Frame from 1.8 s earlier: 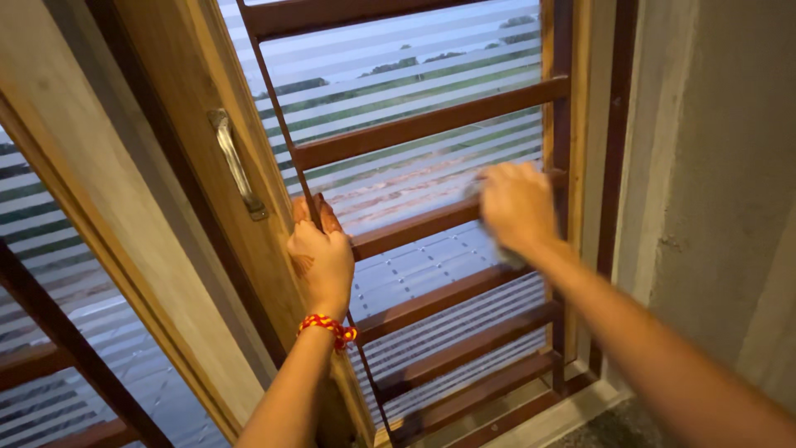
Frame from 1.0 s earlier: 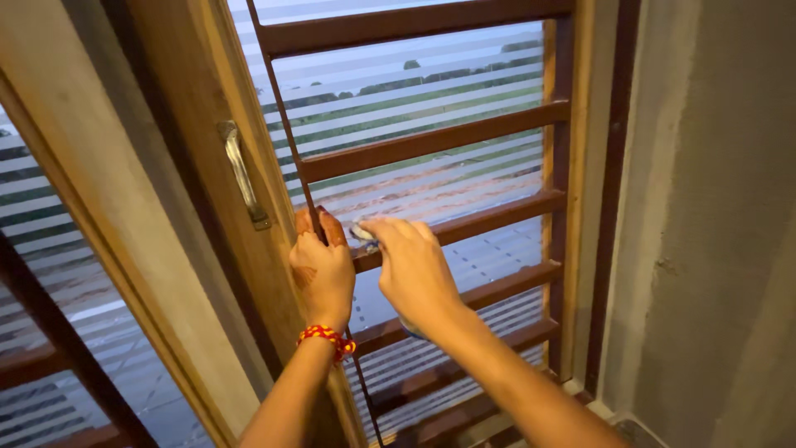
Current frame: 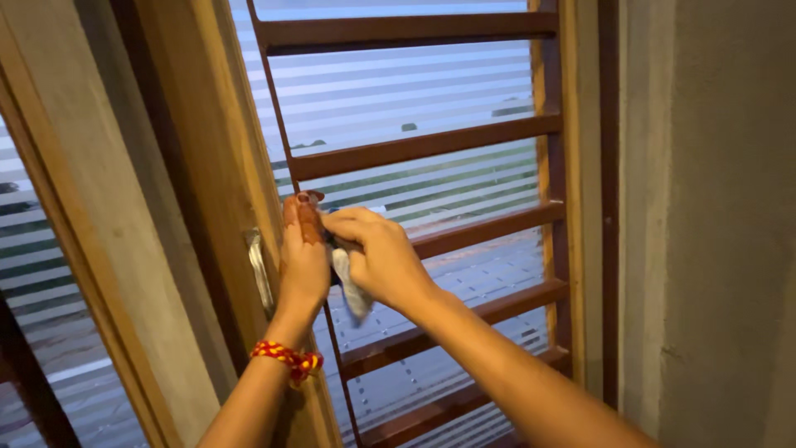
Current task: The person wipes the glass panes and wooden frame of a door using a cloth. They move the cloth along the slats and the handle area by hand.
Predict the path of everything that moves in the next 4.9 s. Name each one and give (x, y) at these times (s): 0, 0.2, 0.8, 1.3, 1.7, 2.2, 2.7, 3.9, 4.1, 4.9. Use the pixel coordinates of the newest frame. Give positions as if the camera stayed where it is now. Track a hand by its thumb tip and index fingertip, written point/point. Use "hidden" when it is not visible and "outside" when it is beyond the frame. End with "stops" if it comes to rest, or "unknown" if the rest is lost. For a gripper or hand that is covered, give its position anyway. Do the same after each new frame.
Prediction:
white and blue cleaning cloth: (350, 280) (357, 257) (511, 196) (348, 235) (468, 214) (363, 232) (483, 214) (531, 286) (490, 296) (538, 293)
left hand: (304, 201)/(319, 198) (306, 202)/(326, 205) (303, 188)/(318, 208) (313, 193)/(322, 210) (308, 190)/(322, 207) (310, 190)/(323, 209) (311, 193)/(325, 206) (357, 298)/(349, 296) (360, 299)/(350, 301) (363, 301)/(353, 307)
right hand: (350, 246)/(323, 215) (367, 262)/(336, 244) (524, 216)/(508, 187) (361, 241)/(347, 221) (484, 205)/(475, 200) (383, 233)/(379, 222) (500, 216)/(485, 199) (554, 333)/(521, 287) (500, 351)/(476, 305) (556, 321)/(532, 281)

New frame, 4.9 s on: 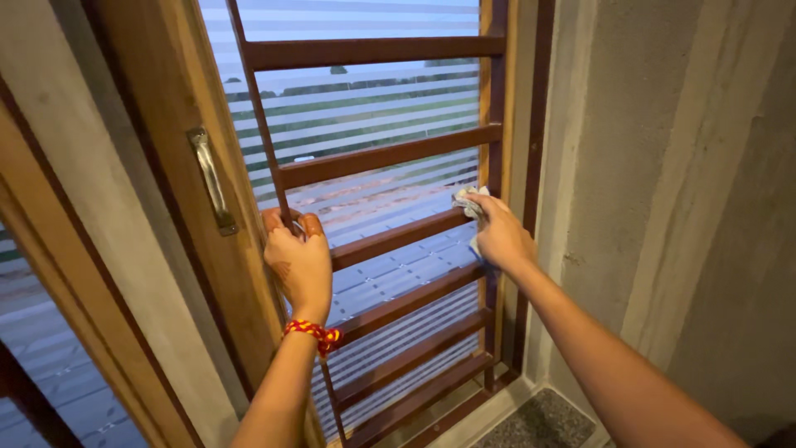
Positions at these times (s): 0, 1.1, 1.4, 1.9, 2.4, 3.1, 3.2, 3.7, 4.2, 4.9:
white and blue cleaning cloth: (471, 205) (413, 280) (460, 272) (357, 326) (424, 302) (393, 376) (427, 355) (333, 426) outside (18, 255)
left hand: (306, 215)/(295, 221) (324, 336)/(319, 331) (320, 339)/(318, 327) (318, 337)/(313, 329) (322, 339)/(317, 329) (322, 404)/(316, 385) (327, 407)/(321, 388) (321, 417)/(313, 407) outside outside
right hand: (485, 228)/(467, 195) (415, 309)/(414, 298) (453, 309)/(442, 282) (360, 370)/(337, 339) (422, 318)/(413, 299) (421, 405)/(407, 394) (440, 388)/(434, 370) (333, 432)/(330, 419) outside (147, 160)/(166, 165)

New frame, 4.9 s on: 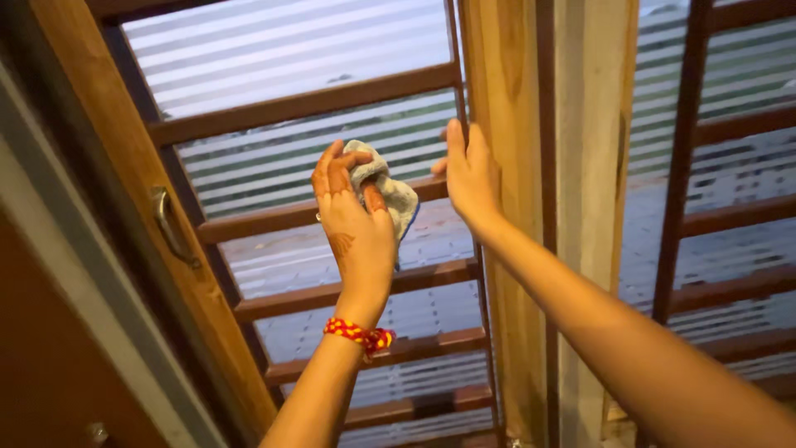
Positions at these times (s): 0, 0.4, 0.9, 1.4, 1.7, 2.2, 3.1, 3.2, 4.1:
white and blue cleaning cloth: (383, 194) (422, 189) (364, 199) (281, 205) (413, 197) (361, 204) (390, 173) (390, 171) (428, 254)
left hand: (368, 185)/(365, 157) (423, 167)/(421, 156) (354, 169)/(347, 169) (270, 173)/(260, 179) (407, 166)/(397, 172) (353, 176)/(347, 177) (415, 176)/(405, 167) (423, 178)/(417, 162) (463, 243)/(452, 244)
right hand: (448, 124)/(452, 131) (456, 132)/(461, 145) (454, 128)/(460, 142) (451, 124)/(458, 134) (453, 129)/(457, 139) (454, 131)/(460, 138) (459, 126)/(467, 132) (461, 128)/(468, 132) (471, 122)/(477, 123)

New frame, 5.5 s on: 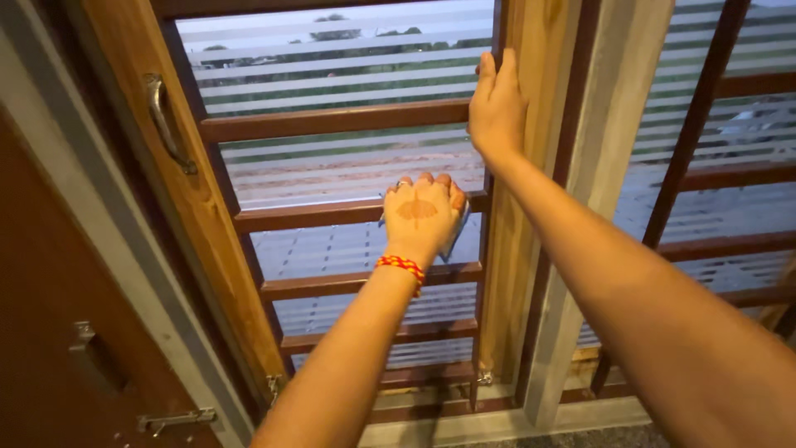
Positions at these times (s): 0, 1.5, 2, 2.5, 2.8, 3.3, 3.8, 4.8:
white and blue cleaning cloth: (450, 227) (407, 284) (340, 291) (334, 291) (440, 249) (407, 212) (300, 219) (305, 110)
left hand: (453, 189)/(443, 193) (465, 254)/(457, 255) (339, 259)/(333, 260) (386, 258)/(378, 260) (439, 245)/(448, 222) (408, 180)/(405, 174) (295, 188)/(290, 182) (282, 80)/(285, 57)
right hand: (487, 54)/(490, 59) (487, 74)/(480, 89) (489, 99)/(477, 96) (475, 79)/(464, 98) (469, 77)/(462, 84) (468, 72)/(464, 86) (471, 70)/(464, 83) (462, 66)/(458, 85)

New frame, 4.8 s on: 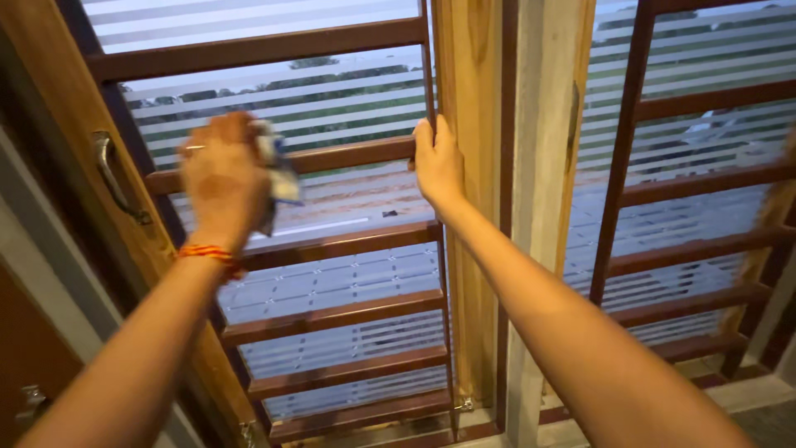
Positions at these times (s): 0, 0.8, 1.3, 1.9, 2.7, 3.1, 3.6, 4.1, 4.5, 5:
white and blue cleaning cloth: (274, 174) (395, 163) (362, 187) (292, 158) (361, 146) (314, 163) (517, 127) (333, 167) (424, 134) (471, 8)
left hand: (250, 149)/(252, 129) (390, 119)/(380, 128) (341, 137)/(356, 116) (167, 159)/(141, 146) (192, 158)/(191, 163) (294, 152)/(287, 156) (313, 143)/(305, 145) (312, 143)/(310, 144) (308, 137)/(315, 149) (298, 103)/(301, 125)
right hand: (421, 122)/(420, 138) (426, 121)/(436, 121) (354, 136)/(363, 126) (306, 155)/(307, 133) (379, 150)/(388, 130) (314, 136)/(337, 137) (520, 96)/(542, 72) (305, 137)/(294, 101) (440, 118)/(431, 115) (516, 19)/outside

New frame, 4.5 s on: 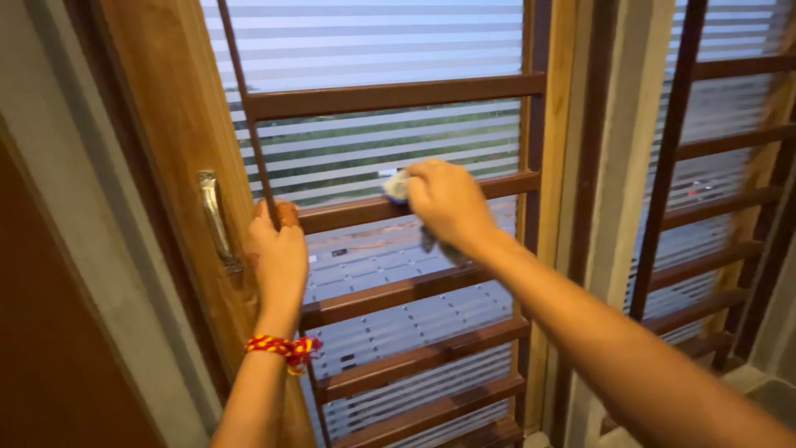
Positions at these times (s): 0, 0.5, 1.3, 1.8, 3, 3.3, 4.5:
white and blue cleaning cloth: (402, 193) (453, 91) (326, 116) (473, 104) (480, 80) (330, 105) (389, 102)
left hand: (283, 198)/(288, 210) (277, 166)/(276, 187) (255, 93)/(272, 136) (258, 92)/(270, 129) (254, 88)/(269, 148) (255, 92)/(267, 142) (245, 98)/(258, 138)
right hand: (418, 179)/(406, 176) (491, 100)/(460, 58) (324, 85)/(345, 105) (456, 56)/(463, 75) (492, 51)/(491, 66) (333, 78)/(344, 88) (347, 96)/(351, 93)

